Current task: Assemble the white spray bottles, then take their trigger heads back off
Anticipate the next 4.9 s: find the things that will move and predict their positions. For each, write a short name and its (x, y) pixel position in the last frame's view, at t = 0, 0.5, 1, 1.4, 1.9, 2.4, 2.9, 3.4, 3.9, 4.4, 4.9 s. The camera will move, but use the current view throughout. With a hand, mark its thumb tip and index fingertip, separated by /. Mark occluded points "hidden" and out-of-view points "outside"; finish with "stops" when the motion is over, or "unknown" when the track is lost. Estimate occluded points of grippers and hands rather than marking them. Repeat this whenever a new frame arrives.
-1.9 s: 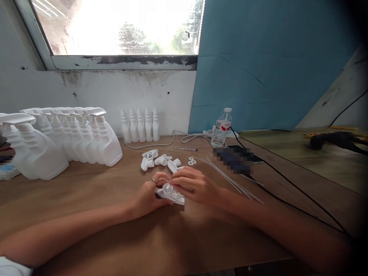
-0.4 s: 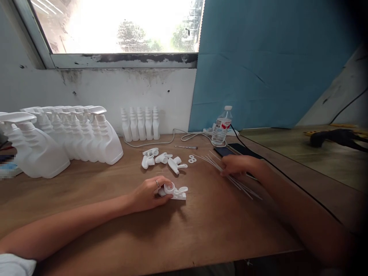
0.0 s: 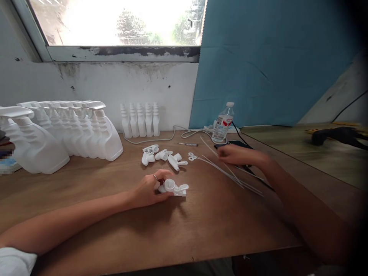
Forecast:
white trigger spray head: (174, 189) (176, 190) (176, 190) (177, 191) (177, 191) (180, 176) (197, 151) (328, 87) (287, 92) (250, 97) (206, 121)
white plastic bottle: (156, 122) (156, 122) (156, 122) (156, 122) (156, 122) (156, 122) (157, 125) (168, 118) (153, 123) (158, 156) (167, 175)
thin white dip tube: (221, 161) (210, 141) (212, 143) (173, 142) (181, 147) (203, 142) (213, 125) (228, 101) (212, 109) (194, 118) hidden
left hand: (171, 194)/(172, 178) (176, 197)/(177, 188) (176, 197)/(177, 188) (177, 197)/(178, 189) (176, 193)/(175, 189) (184, 169)/(177, 169) (164, 114)/(162, 106) (169, 118)/(170, 106) (147, 134)/(160, 127) (165, 155)/(179, 145) (177, 170)/(178, 145)
right hand: (217, 159)/(221, 161) (193, 161)/(190, 161) (194, 162)/(190, 163) (172, 178)/(178, 184) (171, 177)/(175, 184) (189, 168)/(179, 163) (207, 148)/(202, 143) (269, 89)/(299, 83) unknown

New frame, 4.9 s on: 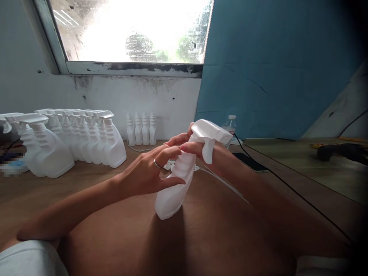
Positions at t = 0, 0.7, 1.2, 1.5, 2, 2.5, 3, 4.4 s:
white trigger spray head: (209, 136) (183, 136) (167, 131) (167, 132) (168, 136) (169, 137) (176, 140) hidden
white plastic bottle: (174, 186) (172, 185) (165, 185) (164, 186) (164, 189) (164, 189) (171, 194) hidden
left hand: (182, 180)/(184, 157) (193, 148)/(187, 126) (154, 126)/(167, 127) (165, 129)/(161, 131) (167, 133)/(157, 135) (167, 133)/(159, 136) (173, 136)/(169, 135) unknown
right hand: (181, 147)/(176, 148) (161, 146)/(172, 136) (165, 150)/(158, 148) (167, 148)/(160, 147) (166, 151)/(161, 148) (161, 154)/(160, 151) (174, 173)/(152, 162) unknown

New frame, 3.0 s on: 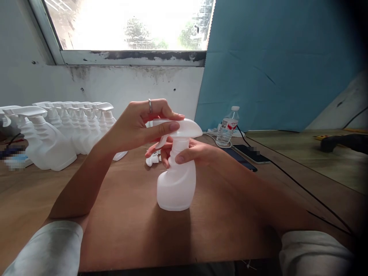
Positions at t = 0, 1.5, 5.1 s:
white trigger spray head: (179, 129) hidden (46, 112)
white plastic bottle: (177, 180) hidden (69, 146)

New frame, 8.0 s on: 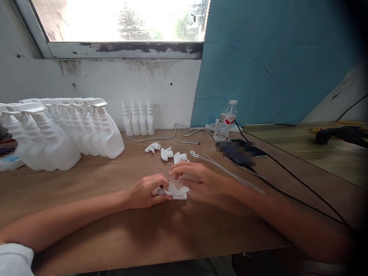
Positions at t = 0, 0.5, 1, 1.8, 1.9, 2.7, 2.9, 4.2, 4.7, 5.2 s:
thin white dip tube: hidden hidden hidden hidden hidden (239, 171) (239, 165) (205, 149) (203, 145) (198, 153)
right hand: (182, 177)/(173, 176) (229, 155)/(230, 158) unknown

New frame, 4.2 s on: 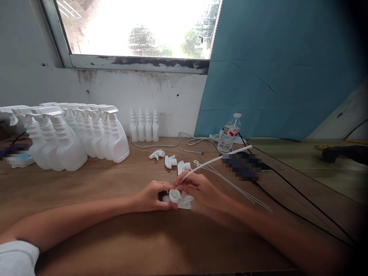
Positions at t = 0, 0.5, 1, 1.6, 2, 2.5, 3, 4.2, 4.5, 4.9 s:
white trigger spray head: (179, 200) (180, 200) (179, 200) (178, 193) (178, 164) (208, 143) (235, 121) (198, 122) (191, 126) (192, 127)
white plastic bottle: (155, 126) (155, 126) (155, 126) (155, 126) (155, 126) (155, 126) (159, 123) (186, 171) (189, 173) (188, 173)
thin white dip tube: (211, 160) (209, 157) (204, 164) (198, 148) (220, 207) (250, 195) (233, 178) hidden hidden hidden
left hand: (178, 209)/(177, 200) (177, 208)/(177, 200) (178, 210)/(176, 201) (176, 194)/(175, 182) (178, 168)/(180, 159) (172, 121)/(169, 116) (166, 126)/(164, 119) (180, 181)/(188, 170) (169, 137)/(176, 126) (194, 119)/(190, 124)
right hand: (179, 185)/(179, 186) (181, 185)/(181, 185) (175, 187)/(179, 194) (178, 179)/(178, 183) (195, 155)/(190, 162) (213, 146)/(213, 154) (240, 127)/(232, 132) (200, 134)/(188, 137) (195, 137)/(183, 141) (193, 139)/(183, 139)

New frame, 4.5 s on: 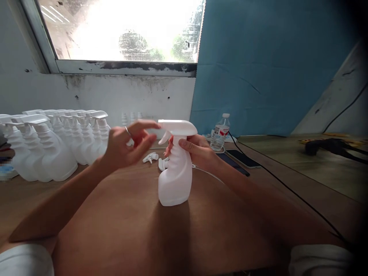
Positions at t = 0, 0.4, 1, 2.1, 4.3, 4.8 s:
white trigger spray head: (177, 129) (179, 130) (177, 131) (182, 132) hidden (41, 118)
white plastic bottle: (175, 176) (173, 178) (168, 180) (174, 181) hidden (61, 151)
left hand: (156, 141)/(162, 129) (179, 122)/(177, 127) (178, 125)/(170, 134) (161, 114)/(160, 114) unknown
right hand: (181, 140)/(171, 144) (180, 142)/(171, 142) (176, 143)/(171, 145) (173, 157)/(166, 148) (252, 89)/(240, 86) (241, 95)/(231, 94)

